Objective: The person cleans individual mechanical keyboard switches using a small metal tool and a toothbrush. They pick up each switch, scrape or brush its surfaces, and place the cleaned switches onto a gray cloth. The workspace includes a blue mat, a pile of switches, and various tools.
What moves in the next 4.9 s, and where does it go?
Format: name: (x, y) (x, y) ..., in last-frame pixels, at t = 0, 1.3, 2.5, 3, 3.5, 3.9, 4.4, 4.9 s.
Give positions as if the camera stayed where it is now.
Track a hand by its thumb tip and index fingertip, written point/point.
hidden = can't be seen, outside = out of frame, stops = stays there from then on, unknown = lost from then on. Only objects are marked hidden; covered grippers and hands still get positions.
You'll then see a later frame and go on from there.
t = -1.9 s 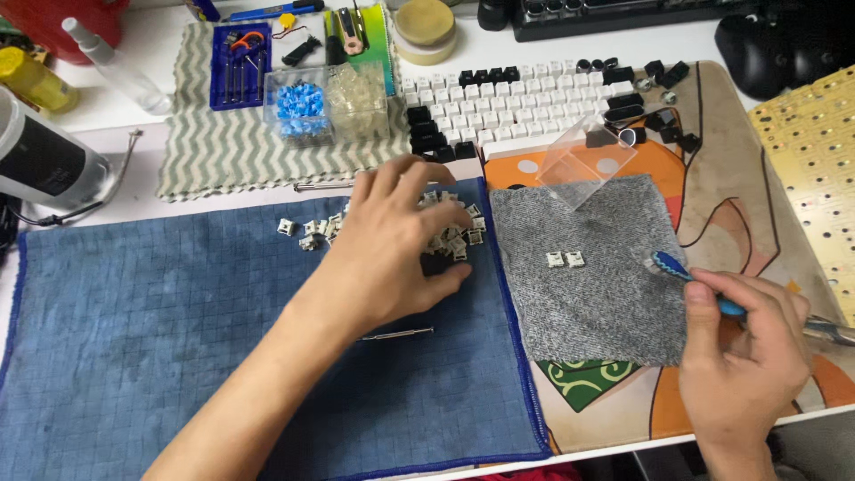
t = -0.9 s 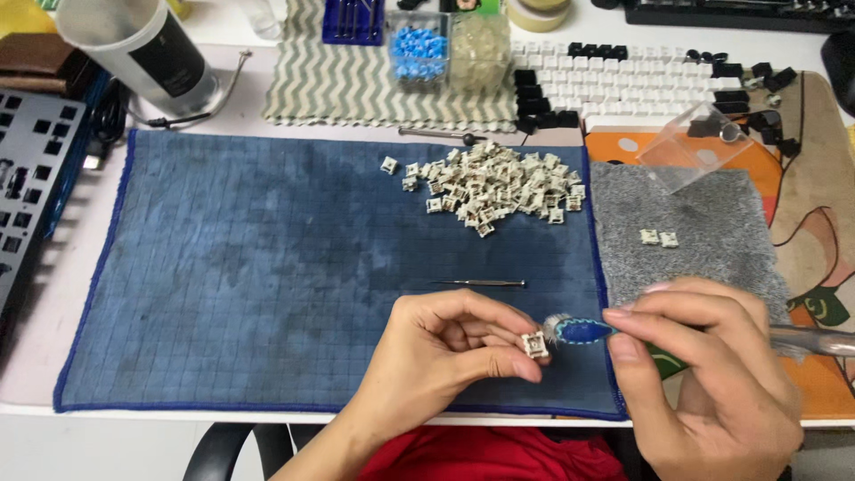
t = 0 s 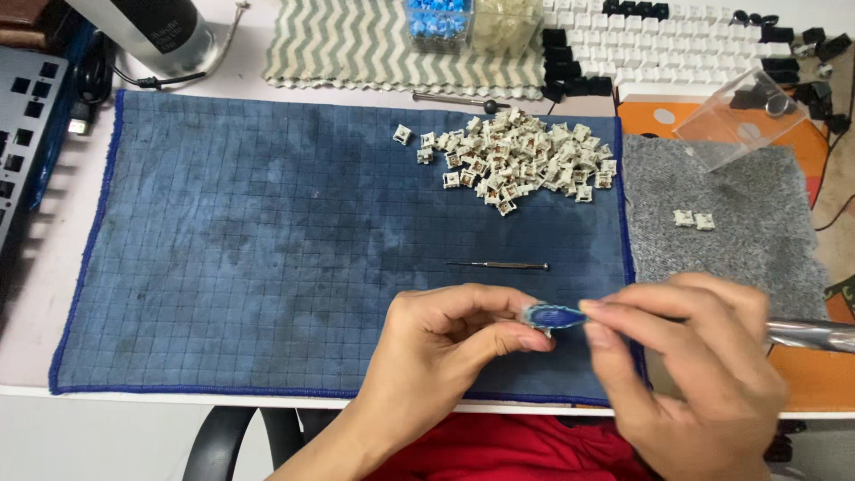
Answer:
blue and silver toothbrush: (701, 327) (678, 307) (781, 327) (774, 306) outside outside outside outside
small white keyboard switch: (545, 327) hidden (586, 314) (639, 310) (709, 304) (752, 310) (695, 272) (696, 211)
left hand: (540, 336)/(546, 326) (521, 306)/(548, 248) (572, 340)/(610, 216) (609, 322)/(669, 202) (691, 322)/(695, 196) (757, 339)/(731, 191) (693, 294)/(703, 267) (684, 225)/(699, 214)
right hand: (594, 311)/(591, 308) (582, 306)/(572, 293) (685, 318)/(665, 304) (685, 311)/(673, 290) (802, 302)/(781, 289) (802, 303)/(786, 292) (812, 296)/(801, 281) (802, 285)/(791, 270)

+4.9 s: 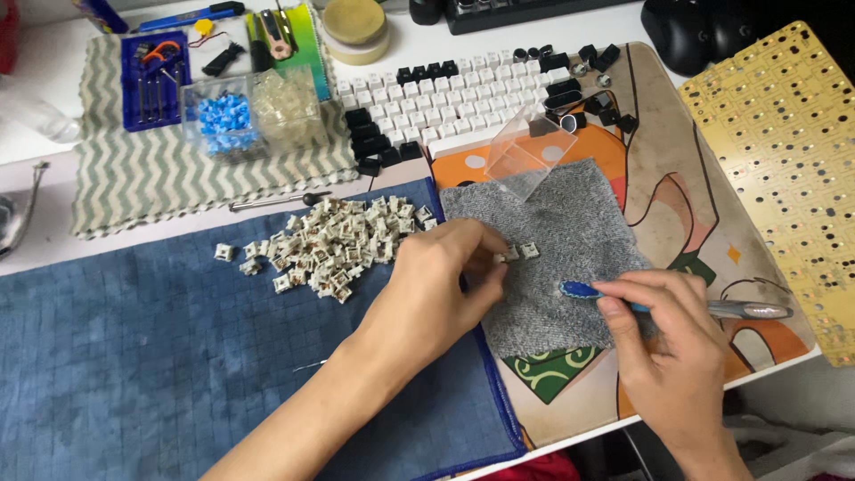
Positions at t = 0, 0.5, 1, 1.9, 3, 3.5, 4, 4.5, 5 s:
blue and silver toothbrush: (675, 302) (671, 299) (678, 302) (541, 322) (520, 315) (516, 315) (524, 322) (606, 306) (590, 315)
small white keyboard switch: hidden hidden hidden (424, 331) (411, 344) (408, 357) (411, 354) (427, 364) (424, 362)
left hand: (496, 272)/(502, 260) (502, 283)/(498, 239) (401, 282)/(396, 233) (416, 335)/(437, 310) (406, 358)/(419, 332) (407, 370)/(430, 341) (413, 370)/(433, 339) (413, 381)/(441, 347) (410, 380)/(438, 341)
right hand: (608, 298)/(600, 285) (606, 295)/(599, 284) (610, 289)/(606, 274) (476, 338)/(461, 326) (446, 326)/(436, 316) (449, 341)/(437, 331) (457, 340)/(445, 330) (528, 303)/(527, 298) (527, 315)/(522, 307)

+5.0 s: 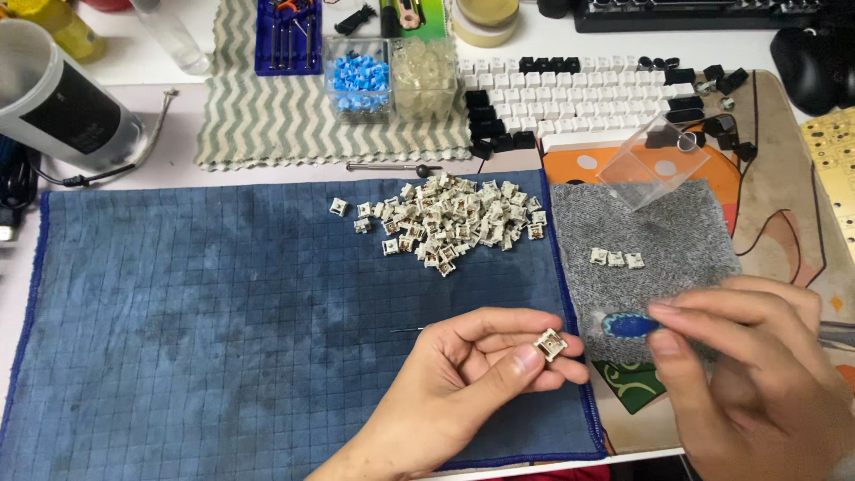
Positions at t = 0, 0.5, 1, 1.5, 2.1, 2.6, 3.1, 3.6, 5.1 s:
blue and silver toothbrush: (741, 330) (701, 338) (705, 335) (669, 327) (706, 327) (711, 326) (699, 356) (679, 356) (659, 338)
small white keyboard switch: (550, 345) (544, 339) (532, 343) (516, 339) (525, 344) (540, 359) (527, 337) (513, 331) (512, 351)
left hand: (540, 358)/(562, 327) (533, 348)/(556, 324) (526, 353)/(551, 335) (526, 350)/(549, 331) (518, 358)/(537, 333) (528, 372)/(551, 342) (517, 354)/(528, 324) (509, 347)/(516, 318) (525, 381)/(464, 251)
right hand: (661, 319)/(659, 310) (605, 324)/(586, 323) (595, 331)/(577, 322) (571, 332)/(560, 323) (599, 315)/(588, 306) (626, 309)/(621, 306) (611, 347)/(611, 347) (573, 351)/(560, 344) (570, 345)/(551, 341)

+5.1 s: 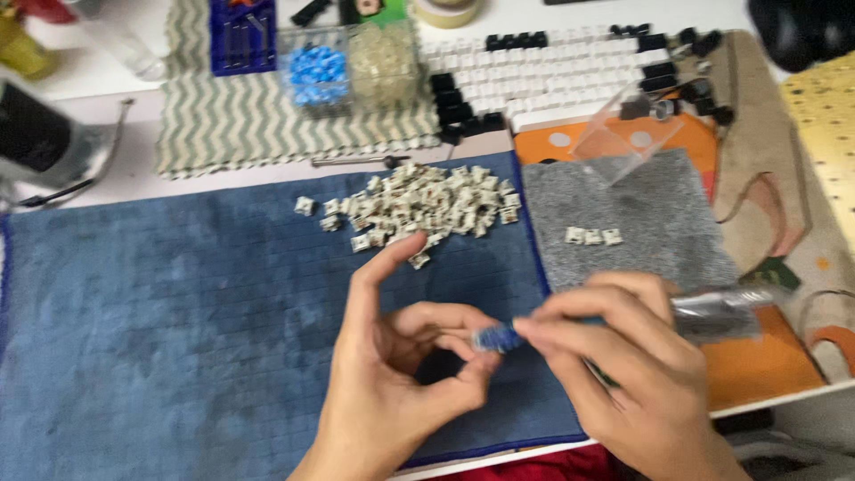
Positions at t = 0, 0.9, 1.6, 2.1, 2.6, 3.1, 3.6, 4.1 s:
blue and silver toothbrush: (628, 315) (704, 266) (720, 291) (710, 300) (715, 301) (659, 297) (675, 329) (673, 337)
small white keyboard switch: (481, 342) (612, 250) (607, 257) stops
small white keyboard switch: hidden hidden hidden hidden hidden (484, 316) (498, 339) (505, 346)
left hand: (495, 371)/(426, 244) (408, 295)/(387, 271) (412, 274)/(395, 253) (414, 277)/(394, 265) (415, 272)/(405, 261) (488, 329)/(486, 312) (505, 363)/(495, 331) (497, 356)/(518, 326)
right hand: (541, 330)/(521, 328) (609, 261)/(622, 250) (616, 275)/(621, 265) (634, 302)/(606, 277) (625, 317)/(608, 300) (580, 307)/(570, 302) (579, 319)/(585, 316) (581, 327)/(584, 327)

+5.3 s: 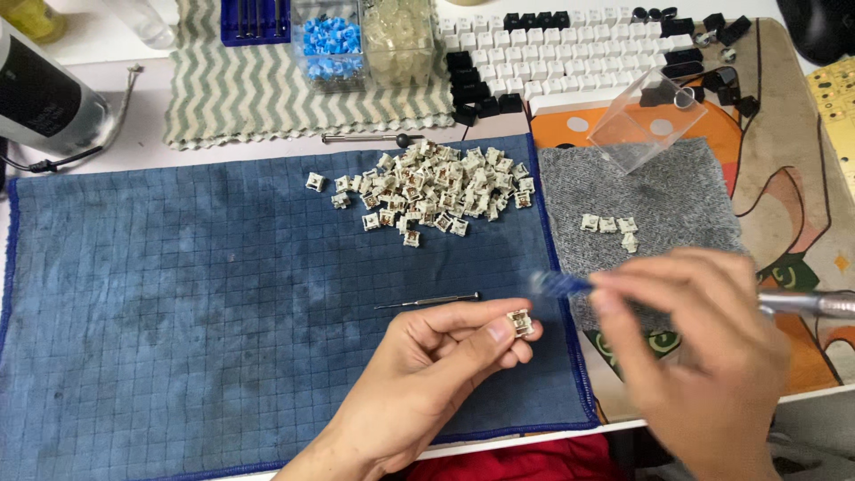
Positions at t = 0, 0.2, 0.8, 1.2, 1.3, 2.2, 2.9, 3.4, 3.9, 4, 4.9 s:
blue and silver toothbrush: (701, 295) (654, 292) (679, 297) (677, 302) (683, 297) (704, 302) (701, 300) (710, 286) (655, 309) (666, 302) (679, 276)
small white keyboard switch: (520, 322) (524, 325) (530, 330) (511, 340) (517, 336) (525, 336) (522, 343) (511, 322) (500, 334) (491, 337) (599, 283)
left hand: (506, 332)/(530, 311) (515, 333)/(535, 310) (517, 341)/(546, 314) (514, 353)/(538, 324) (513, 352)/(538, 326) (513, 348)/(536, 328) (510, 354)/(532, 334) (508, 335)/(515, 313) (498, 358)/(483, 294) (483, 336)/(477, 271) (505, 343)/(488, 267)
right hand: (600, 291)/(594, 283) (632, 284)/(619, 269) (608, 316)/(592, 307) (575, 328)/(560, 317) (577, 326)/(565, 315) (603, 299)/(578, 308) (601, 300)/(575, 310) (625, 287)/(615, 284) (553, 337)/(518, 325) (571, 307)/(540, 309) (609, 291)/(601, 269)

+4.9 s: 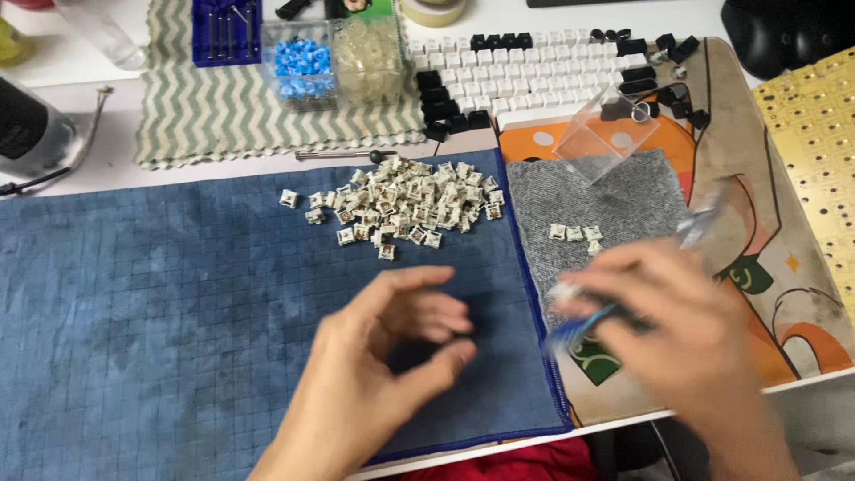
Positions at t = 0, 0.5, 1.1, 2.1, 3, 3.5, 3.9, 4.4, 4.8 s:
blue and silver toothbrush: (635, 283) (685, 269) (664, 286) (649, 315) (603, 335) (631, 290) (622, 299) (597, 335) (591, 322)
small white keyboard switch: (561, 293) hidden hidden (602, 266) stops
small white keyboard switch: (386, 251) (382, 253) (396, 277) (468, 348) (451, 344) (447, 342) (454, 347) (483, 348) (459, 332)
left hand: (472, 354)/(455, 280) (386, 274)/(381, 246) (396, 287)/(389, 279) (475, 373)/(428, 296) (467, 361)/(406, 284) (458, 351)/(396, 291) (464, 365)/(403, 285) (490, 383)/(482, 297) (470, 359)/(454, 281)
right hand: (572, 300)/(564, 279) (622, 276)/(640, 227) (585, 316)/(573, 285) (591, 320)/(586, 306) (513, 348)/(505, 338) (599, 295)/(596, 290) (581, 298)/(578, 291) (536, 338)/(534, 321) (516, 324)/(506, 316)

